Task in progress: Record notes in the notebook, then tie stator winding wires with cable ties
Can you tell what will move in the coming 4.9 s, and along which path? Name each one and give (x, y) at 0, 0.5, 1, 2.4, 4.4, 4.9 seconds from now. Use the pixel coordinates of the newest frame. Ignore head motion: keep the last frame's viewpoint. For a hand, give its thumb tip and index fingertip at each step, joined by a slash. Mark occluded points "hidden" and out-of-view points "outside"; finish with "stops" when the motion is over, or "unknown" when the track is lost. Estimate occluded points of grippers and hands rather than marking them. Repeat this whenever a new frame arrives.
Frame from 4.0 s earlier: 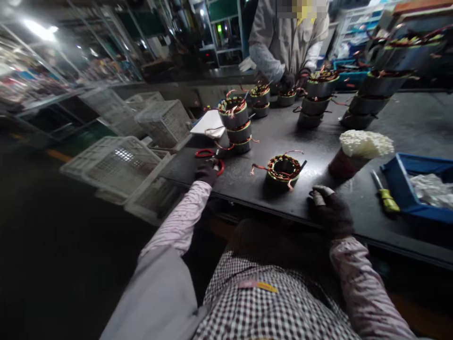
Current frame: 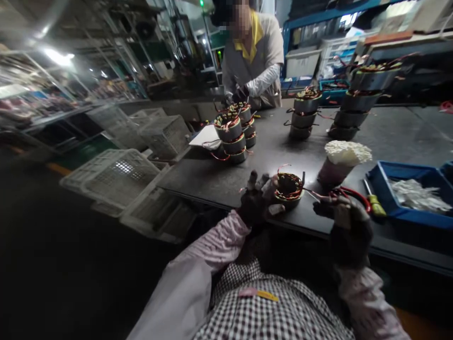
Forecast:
white cable tie: (316, 195) (301, 214) (295, 207) (297, 193) (314, 184) (308, 172)
left hand: (284, 205)/(280, 183) (289, 195)/(291, 187) (289, 196)/(290, 188) (293, 199)/(296, 194) (284, 202)/(291, 204) (293, 200)/(294, 196)
right hand: (337, 205)/(332, 198) (313, 236)/(310, 225) (308, 223)/(302, 214) (294, 201)/(298, 198) (304, 186)/(302, 177) (337, 152)/(342, 151)

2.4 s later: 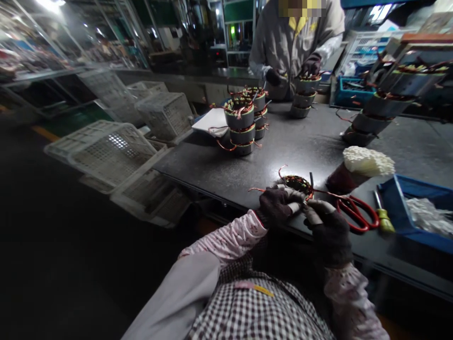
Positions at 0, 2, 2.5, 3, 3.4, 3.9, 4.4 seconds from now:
white cable tie: (306, 199) (327, 192) (322, 178) (321, 178) hidden hidden hidden
left hand: (302, 205)/(306, 200) (292, 207)/(298, 210) (301, 205)/(302, 202) (299, 195)/(300, 184) (301, 197)/(303, 191) (304, 199)/(304, 195) (303, 199)/(306, 197)
right hand: (304, 208)/(306, 204) (317, 193)/(314, 182) (356, 161)/(360, 161) unknown

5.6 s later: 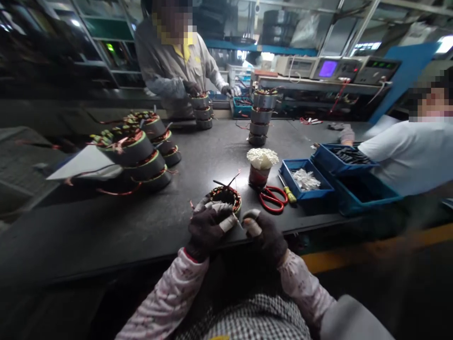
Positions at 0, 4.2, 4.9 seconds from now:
wound stator with lead wires: (224, 202) (228, 211) (225, 208)
white cable tie: (237, 220) (236, 186) (235, 184)
white cable tie: hidden (253, 245) (235, 217)
right hand: (243, 217)/(240, 218) (245, 243)/(239, 235) (231, 222)/(236, 223)

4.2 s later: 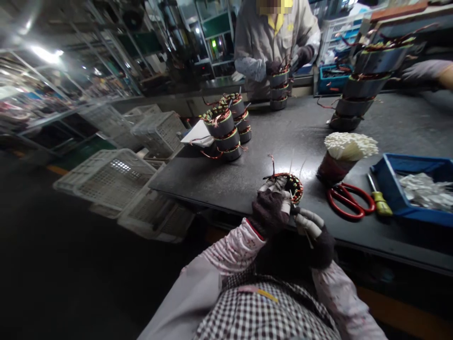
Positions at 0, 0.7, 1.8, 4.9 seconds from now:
white cable tie: (306, 233) (294, 199) hidden hidden
left hand: (288, 198)/(288, 192) (291, 197)/(285, 186) (290, 196)/(287, 182) (285, 209)/(280, 188)
right hand: (297, 228)/(293, 217) (289, 201)/(292, 205) (292, 200)/(287, 199) unknown

